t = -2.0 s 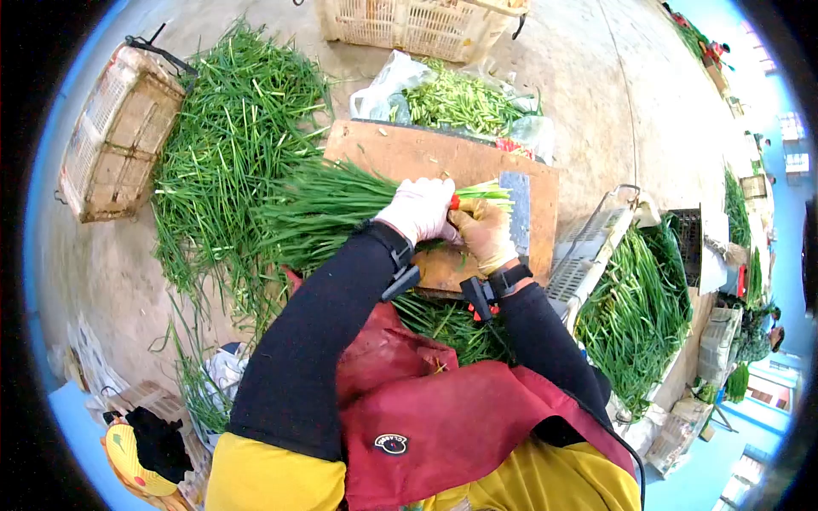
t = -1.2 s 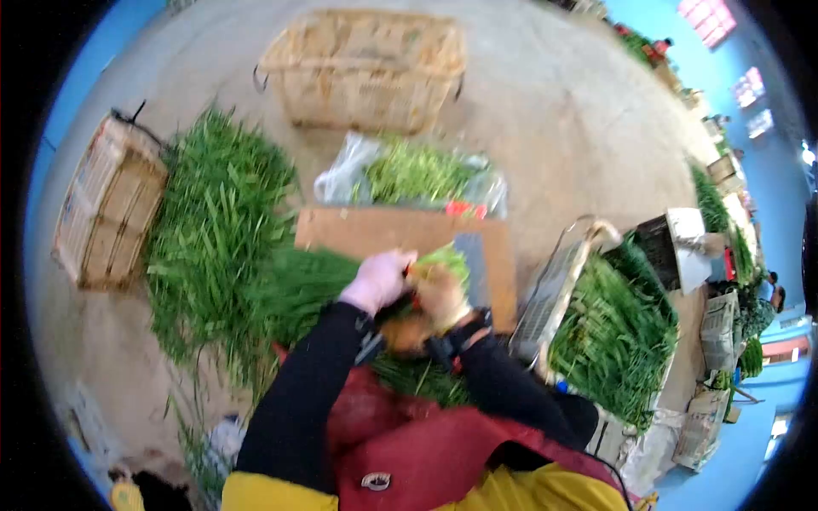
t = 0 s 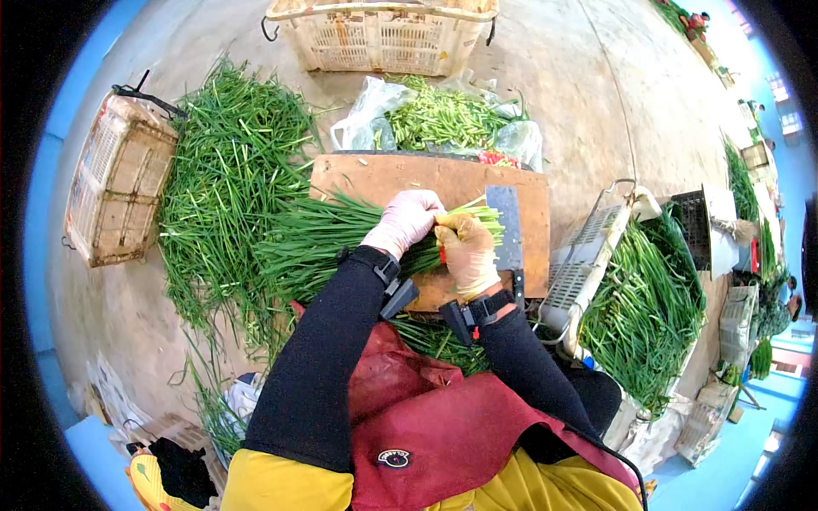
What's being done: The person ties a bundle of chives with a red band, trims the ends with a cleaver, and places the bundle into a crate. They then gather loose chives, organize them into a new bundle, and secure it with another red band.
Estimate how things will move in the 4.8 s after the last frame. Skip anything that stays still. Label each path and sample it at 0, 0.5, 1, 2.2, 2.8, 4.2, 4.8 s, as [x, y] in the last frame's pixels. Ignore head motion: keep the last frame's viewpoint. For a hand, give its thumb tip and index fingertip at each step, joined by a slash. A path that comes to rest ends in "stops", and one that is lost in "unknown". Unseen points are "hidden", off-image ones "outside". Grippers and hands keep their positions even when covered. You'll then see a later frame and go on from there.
banded bundle of chives: [351, 234] [352, 233] [355, 227] [350, 232] [345, 229] [404, 253] [396, 254]
black-handled cleaver: [506, 230] [506, 230] [506, 230] [506, 230] [506, 230] [506, 230] [530, 241]
left hand: [437, 209]/[437, 214] [440, 214]/[440, 220] [456, 219]/[453, 213] [436, 256]/[443, 249] [442, 205]/[440, 203] [467, 236]/[454, 191] [469, 277]/[484, 215]
right hand: [436, 226]/[436, 217] [443, 242]/[442, 235] [436, 252]/[435, 245] [446, 219]/[455, 215] [444, 238]/[449, 233] [511, 277]/[518, 261] [531, 286]/[533, 264]

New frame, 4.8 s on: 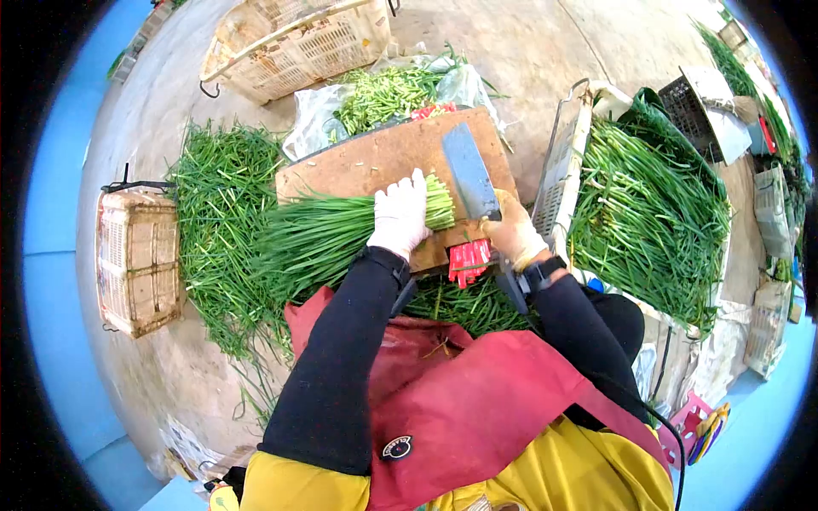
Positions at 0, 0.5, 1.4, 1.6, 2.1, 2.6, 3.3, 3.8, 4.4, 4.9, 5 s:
banded bundle of chives: [348, 230] [346, 230] [345, 233] [333, 229] [330, 237] [298, 232] [329, 274] [406, 303] [477, 340] [696, 435] [677, 452]
red band: hidden hidden hidden hidden [339, 214] [295, 217] [264, 193] [388, 193] [513, 227] [745, 423] [720, 458]
black-handled cleaver: [472, 174] [456, 204] [426, 168] [424, 171] [447, 179] [393, 122] [454, 193] stops
cut chive ends: hidden hidden [452, 189] [452, 189] [448, 202] [399, 111] hidden hidden hidden hidden hidden
left hand: [427, 229]/[417, 166] [427, 224]/[411, 179] [414, 206]/[411, 180] [411, 211]/[395, 166] [353, 227]/[338, 175] [310, 224]/[302, 179] [208, 247]/[302, 126] [356, 299]/[381, 249] [450, 338]/[461, 265] [623, 458]/[672, 413] [584, 450]/[626, 421]
right hand: [481, 217]/[480, 194] [488, 259]/[480, 204] [449, 234]/[445, 183] [448, 232]/[441, 181] [505, 196]/[496, 187] [432, 111]/[434, 108] [407, 301]/[424, 152] [511, 332]/[510, 274] [599, 328]/[586, 262] [694, 458]/[713, 427] [689, 462]/[698, 446]

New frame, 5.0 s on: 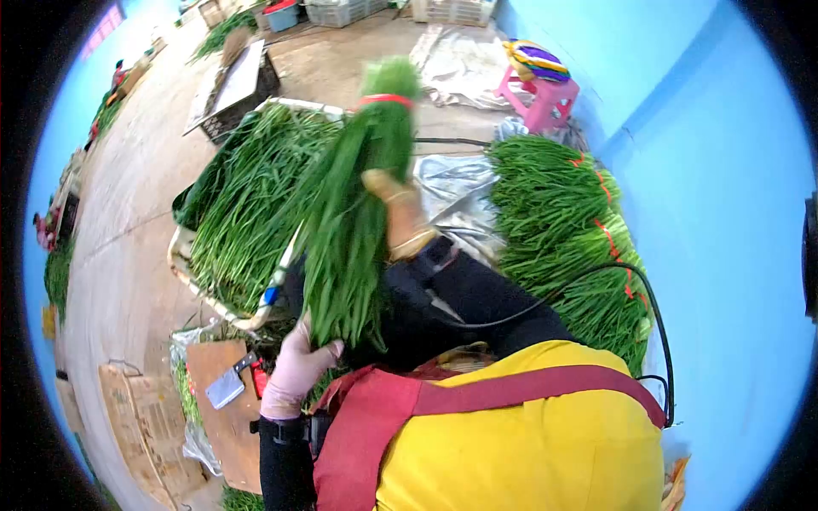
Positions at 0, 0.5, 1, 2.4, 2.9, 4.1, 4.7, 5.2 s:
banded bundle of chives: [355, 204] [580, 271] [597, 313] hidden hidden hidden hidden hidden
red band: [383, 101] [630, 249] [649, 290] hidden hidden hidden hidden hidden
brown plaid cloth: hidden [393, 256] [393, 256] hidden hidden [362, 265] [256, 235] [213, 332]
left hand: [338, 344]/[318, 293] [304, 318]/[299, 301] [280, 327]/[273, 310] [287, 391]/[282, 383] [283, 389]/[278, 382] [291, 387]/[288, 383] [246, 248]/[216, 204] [159, 352]/[162, 338]
right hand: [370, 173]/[365, 159] [596, 259]/[623, 276] [625, 303]/[637, 314] [248, 294]/[240, 297] [237, 296]/[220, 300] [367, 282]/[368, 277] [255, 211]/[246, 217] [317, 263]/[313, 253]

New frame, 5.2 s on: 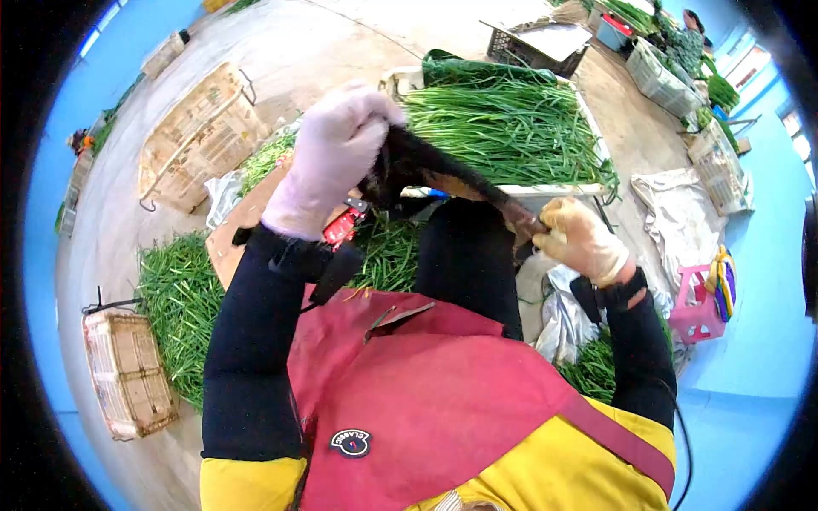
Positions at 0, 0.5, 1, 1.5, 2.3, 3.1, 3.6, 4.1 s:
brown plaid cloth: [441, 176] [442, 260] [489, 275] stops
red band: hidden hidden hidden hidden hidden hidden [303, 214] [245, 169]
single chive stalk: hidden hidden [331, 222] [325, 225] [283, 277] [275, 275] [259, 262] hidden
left hand: [368, 117]/[391, 116] [308, 285]/[313, 276] [340, 257]/[342, 240] [321, 247]/[325, 252] [354, 266]/[349, 278] [335, 253]/[343, 264] [317, 230]/[345, 250] [229, 212]/[242, 208]
right hand: [541, 240]/[545, 230] [486, 318]/[474, 307] [434, 155]/[427, 149] [351, 222]/[353, 223] [355, 229]/[362, 229] [358, 253]/[363, 253] [327, 232]/[322, 236] [300, 189]/[291, 190]

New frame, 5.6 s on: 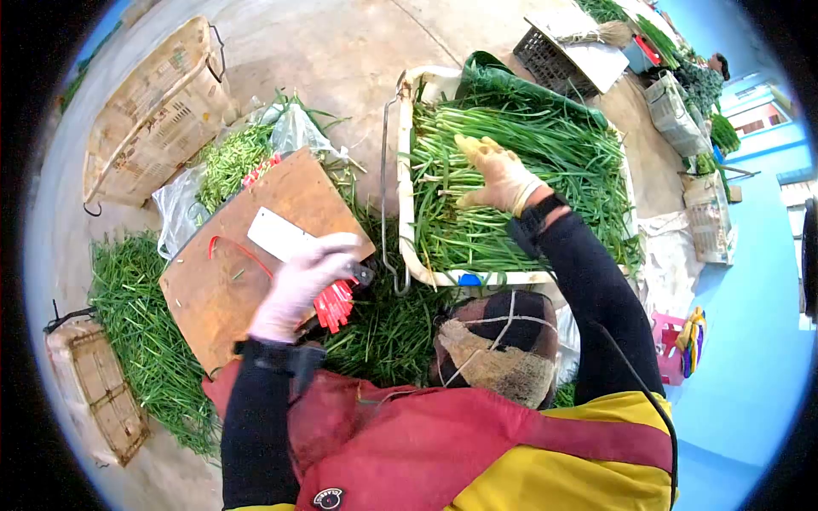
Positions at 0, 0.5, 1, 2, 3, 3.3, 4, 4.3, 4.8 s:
loose bunch of chives: hidden [500, 203] [502, 188] [535, 189] [491, 210] [523, 201] [677, 147] [644, 243] [511, 407]
left hand: [348, 255]/[354, 240] [449, 235]/[449, 230] [447, 235]/[451, 231] [486, 254]/[462, 256] [467, 237]/[462, 227] [442, 229]/[434, 217] [367, 244]/[367, 232] [134, 242]/[210, 132] [361, 402]/[413, 356]
right hand: [464, 198]/[460, 134] [485, 245]/[477, 183] [477, 211]/[460, 171] [525, 209]/[516, 181] [477, 247]/[473, 225] [508, 225]/[503, 203] [772, 211]/[766, 183] [787, 263]/[791, 223] [703, 351]/[706, 251]

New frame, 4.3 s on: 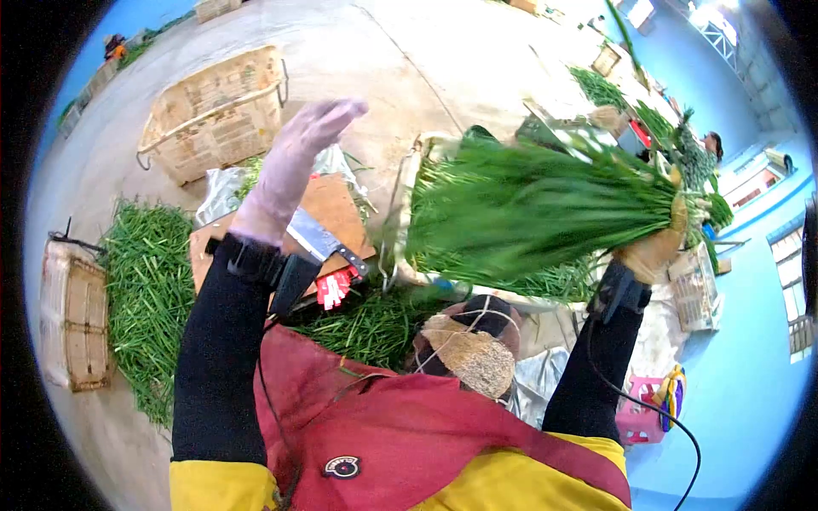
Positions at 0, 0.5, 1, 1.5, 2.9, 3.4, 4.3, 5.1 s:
loose bunch of chives: [550, 207] [455, 284] [447, 291] [328, 328] [283, 384] [269, 368] stops
left hand: [341, 105]/[356, 100] [358, 270]/[396, 275] [361, 392]/[371, 351] [235, 286]/[232, 275] [225, 425]/[224, 409] [225, 425]/[225, 415] [227, 418]/[224, 403] [223, 418]/[222, 405]
right hand: [678, 200]/[668, 169] [565, 212]/[550, 165] [540, 282]/[529, 202] [444, 334]/[421, 313] [367, 338]/[360, 330] [420, 325]/[414, 302] [362, 326]/[375, 311] [355, 303]/[357, 278]

